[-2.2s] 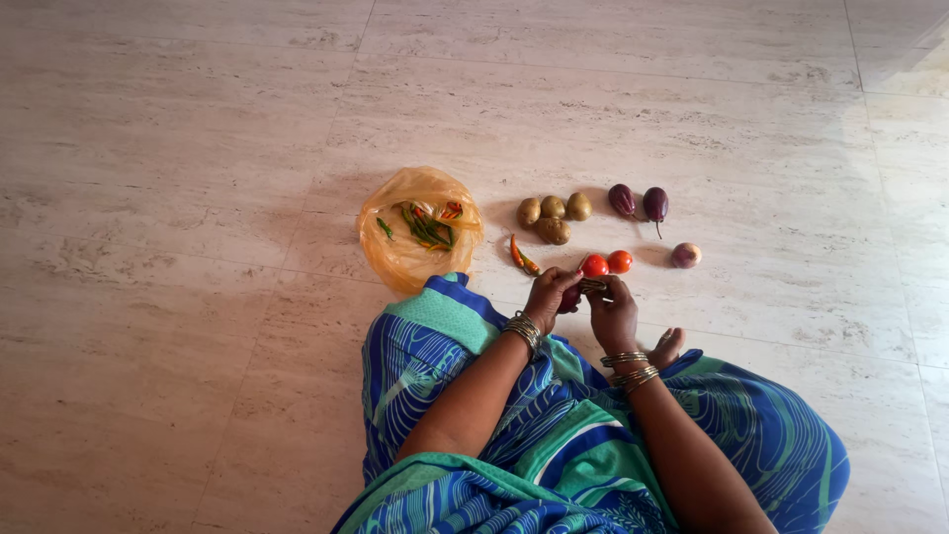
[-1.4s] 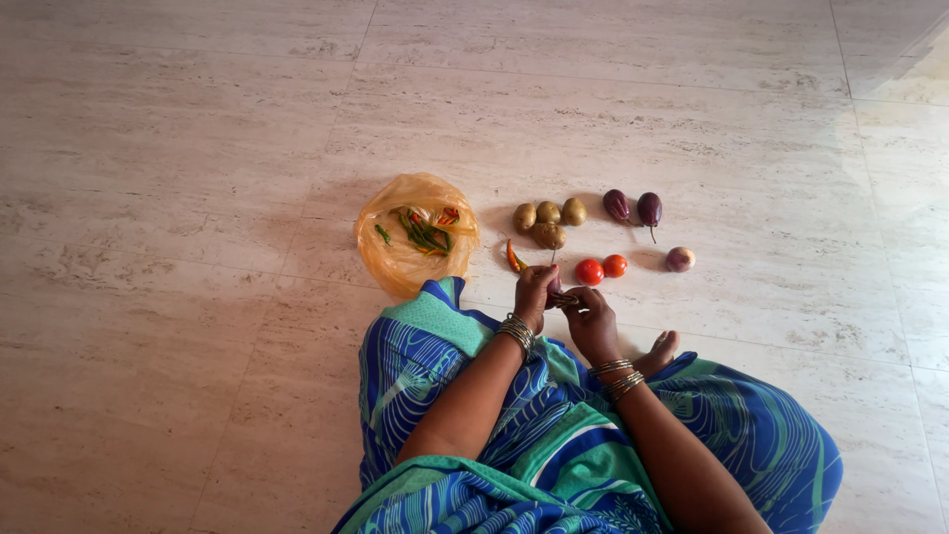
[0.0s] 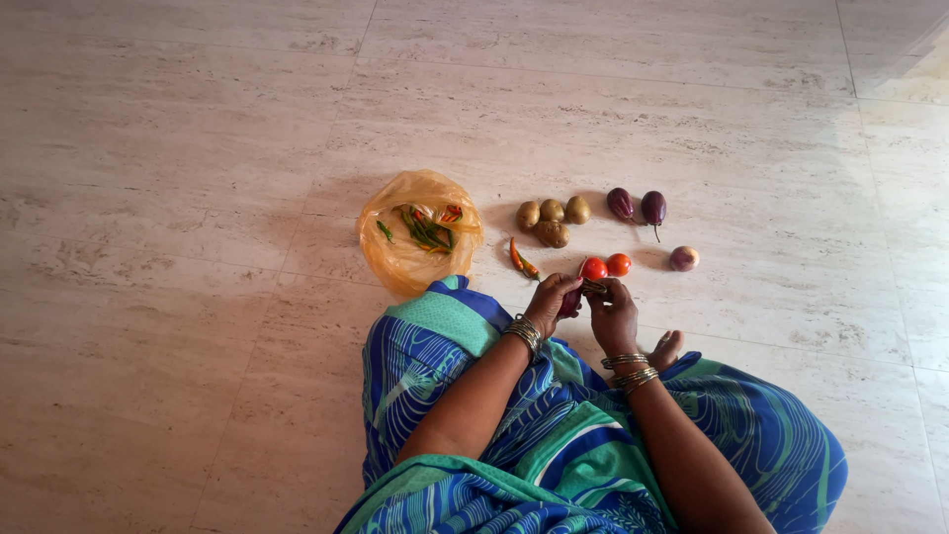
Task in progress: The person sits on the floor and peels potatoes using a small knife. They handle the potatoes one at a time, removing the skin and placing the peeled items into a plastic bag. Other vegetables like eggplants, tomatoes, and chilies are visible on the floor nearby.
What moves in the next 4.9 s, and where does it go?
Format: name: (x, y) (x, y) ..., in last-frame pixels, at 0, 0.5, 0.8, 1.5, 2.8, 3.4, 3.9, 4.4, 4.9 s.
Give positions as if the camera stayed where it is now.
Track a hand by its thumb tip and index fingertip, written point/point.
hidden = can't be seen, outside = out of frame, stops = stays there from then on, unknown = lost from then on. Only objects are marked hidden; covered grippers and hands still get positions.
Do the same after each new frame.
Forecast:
small purple eggplant: (571, 301) (552, 288) (563, 296) (541, 284) (558, 296) (547, 292) (563, 300) (552, 288) (569, 302)
small dark patterned cloth: (595, 289) (560, 311) (583, 294) (555, 312) (578, 295) (569, 306) (587, 293) (572, 302) (591, 291)
left hand: (579, 278)/(574, 286) (552, 266)/(551, 270) (568, 273)/(568, 280) (533, 262)/(536, 263) (555, 270)/(560, 282) (542, 266)/(544, 273) (565, 275)/(572, 280) (547, 265)/(556, 268) (578, 272)/(578, 278)
right hand: (591, 292)/(597, 285) (559, 315)/(558, 303) (583, 297)/(587, 287) (554, 317)/(553, 306) (578, 300)/(581, 289) (566, 310)/(566, 299) (584, 297)/(589, 287) (569, 306)/(571, 295) (588, 296)/(594, 285)

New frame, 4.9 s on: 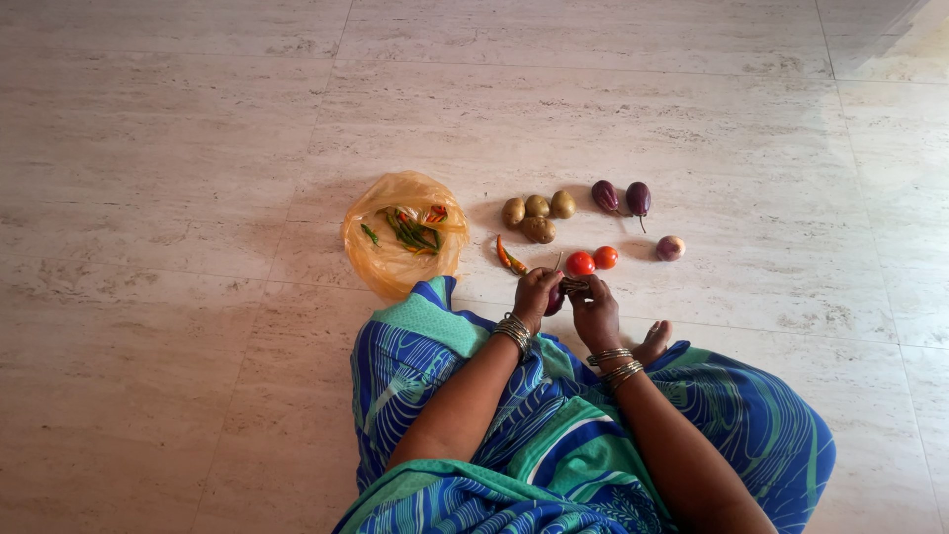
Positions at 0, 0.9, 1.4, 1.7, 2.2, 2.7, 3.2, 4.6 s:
small purple eggplant: (555, 298) (546, 288) (544, 286) (538, 282) (550, 292) (543, 284) (552, 295) (534, 286)
small dark patterned cloth: (575, 286) (564, 289) (563, 292) (550, 300) (573, 288) (557, 296) (574, 289) (543, 312)
left hand: (562, 268)/(562, 274) (550, 263)/(543, 262) (544, 263)/(541, 261) (540, 259)/(534, 258) (556, 268)/(553, 269) (544, 267)/(540, 270) (560, 271)/(556, 273) (533, 262)/(531, 268)
right hand: (572, 291)/(578, 281) (564, 293)/(568, 283) (559, 297)/(564, 287) (548, 306)/(549, 293) (567, 292)/(575, 281) (555, 300)/(559, 290) (568, 292)/(576, 282) (542, 314)/(540, 303)

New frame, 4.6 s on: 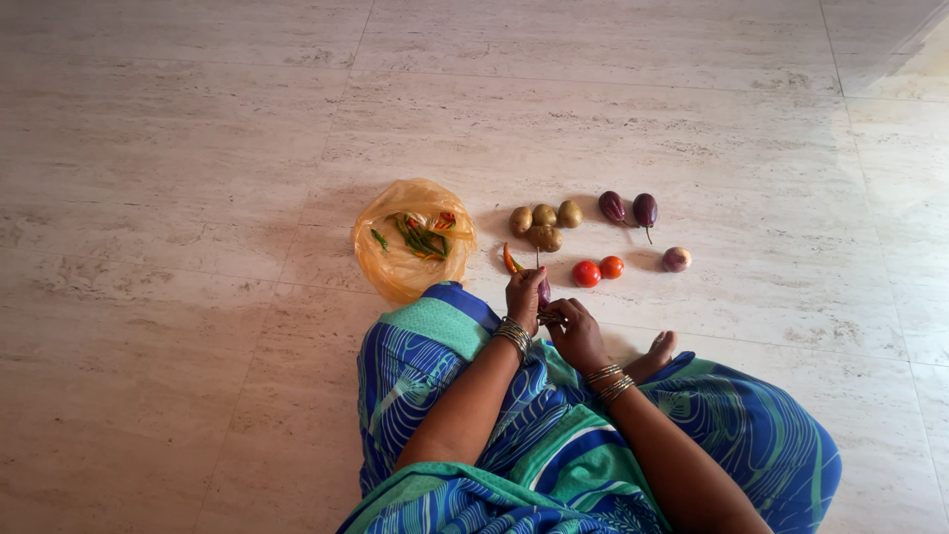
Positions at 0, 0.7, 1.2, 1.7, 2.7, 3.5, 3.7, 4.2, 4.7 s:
small purple eggplant: (543, 292) (550, 295) (556, 302) (551, 293) (556, 302) (565, 317) (560, 312) (545, 305) (553, 320)
small dark patterned cloth: (552, 319) (571, 307) (577, 301) (569, 308) (578, 302) (589, 302) (582, 306) (557, 322) (573, 310)
left hand: (542, 268)/(539, 274) (550, 271)/(552, 280) (561, 275)/(554, 283) (548, 267)/(551, 280) (564, 276)/(560, 281) (574, 291)/(571, 300) (568, 286)/(566, 294) (552, 283)/(541, 285) (561, 294)/(558, 302)
right hand: (550, 321)/(548, 310) (570, 309)/(570, 297) (576, 303)/(578, 295) (567, 310)/(570, 300) (574, 307)/(579, 294) (585, 304)/(591, 296) (580, 310)/(585, 299) (556, 328)/(558, 317) (571, 313)/(574, 302)

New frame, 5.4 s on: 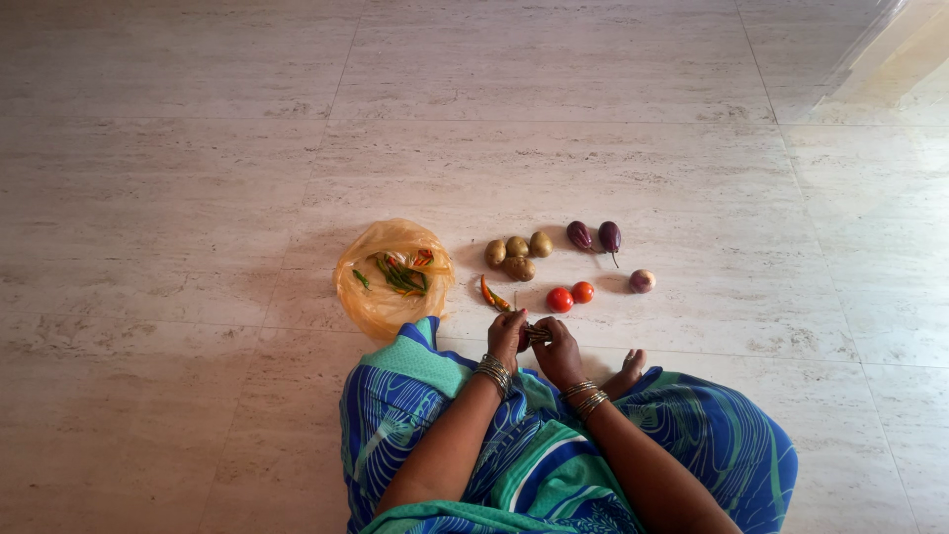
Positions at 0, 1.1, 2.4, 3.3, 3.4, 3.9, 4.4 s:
small purple eggplant: (523, 335) (536, 348) (645, 223) (630, 223) (634, 226) (642, 233) (642, 233)
small dark patterned cloth: (538, 334) (555, 336) (664, 248) (640, 241) (646, 241) (640, 264) (593, 301)
left hand: (524, 307)/(523, 313) (541, 323)/(542, 332) (535, 306)/(539, 301) (544, 314)/(548, 313) (543, 317)/(547, 316) (531, 305)/(533, 305) (402, 274)/(394, 263)
right hand: (536, 339)/(539, 327) (552, 339)/(554, 328) (654, 244)/(650, 246) (637, 243)/(636, 250) (644, 242)/(643, 248) (633, 265)/(634, 268) (588, 309)/(590, 296)

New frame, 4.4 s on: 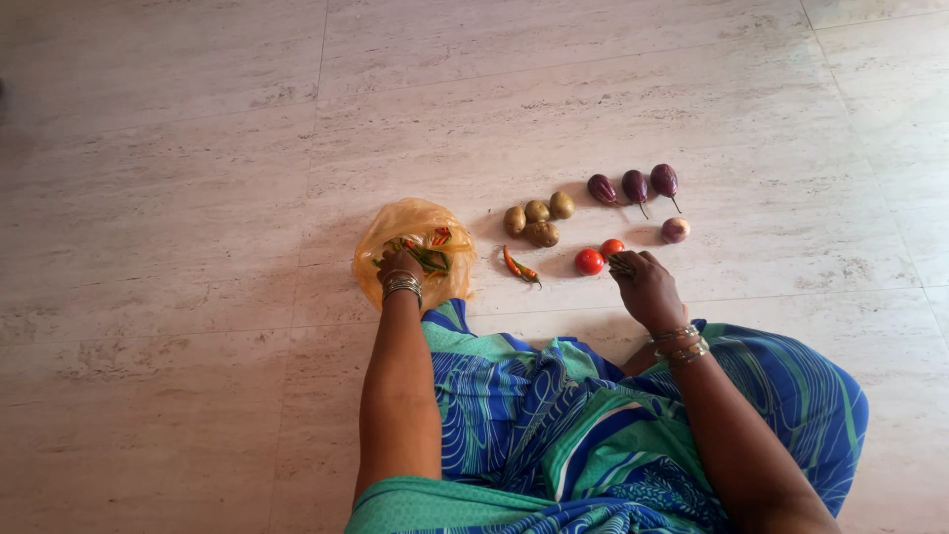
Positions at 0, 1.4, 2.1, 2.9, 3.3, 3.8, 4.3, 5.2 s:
small dark patterned cloth: (620, 264) (616, 274) (612, 275) (611, 275) (601, 281) (591, 296) (567, 331) (574, 336)
round yellow-brown potato: hidden hidden hidden (424, 241) (464, 239) (565, 304) (552, 307) (555, 317)
left hand: (414, 257)/(404, 247) (406, 243)/(388, 234) (413, 237)/(394, 237) (425, 228)/(424, 240) (457, 219)/(470, 230) (579, 322)/(570, 282) (572, 326)/(552, 291) (576, 339)/(556, 302)
right hand: (615, 273)/(617, 258) (613, 284)/(614, 266) (607, 281)/(607, 264) (606, 285)/(605, 266) (594, 290)/(601, 274) (596, 303)/(599, 284) (575, 329)/(565, 319) (583, 336)/(571, 327)

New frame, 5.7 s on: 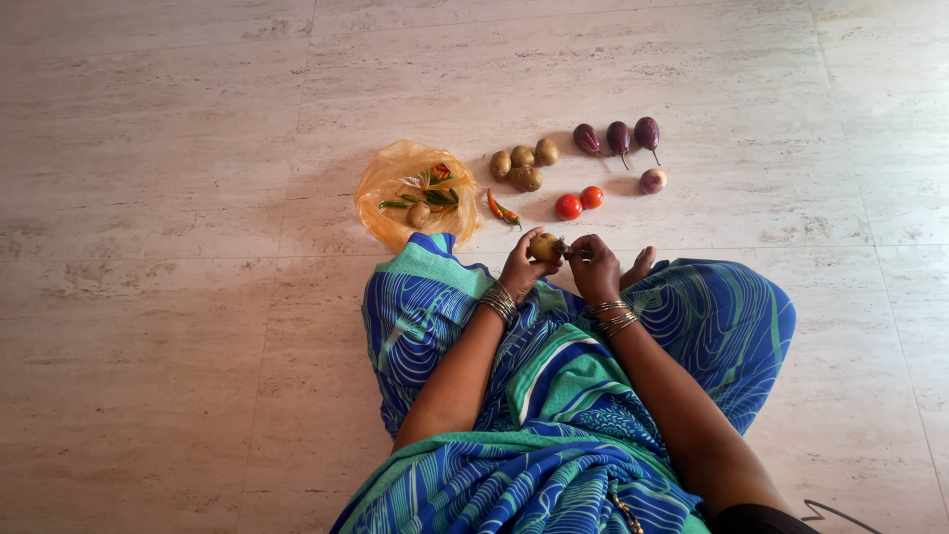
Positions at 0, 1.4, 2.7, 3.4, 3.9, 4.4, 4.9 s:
small dark patterned cloth: (574, 252) (570, 238) (560, 254) (555, 259) (532, 273) (551, 254) (525, 272)
round yellow-brown potato: (546, 248) (550, 245) (540, 249) (539, 270) (519, 255) (534, 264) (513, 250)
left hand: (557, 266)/(545, 230) (557, 263)/(552, 225) (544, 257)/(537, 232) (536, 247)/(542, 256) (506, 236)/(519, 241) (526, 243)/(536, 258) (499, 235)/(516, 236)
right hand: (573, 253)/(577, 247) (573, 240)/(572, 233) (564, 257)/(559, 248) (556, 259)/(551, 247) (541, 278)/(532, 267) (555, 259)/(555, 248) (533, 278)/(529, 267)

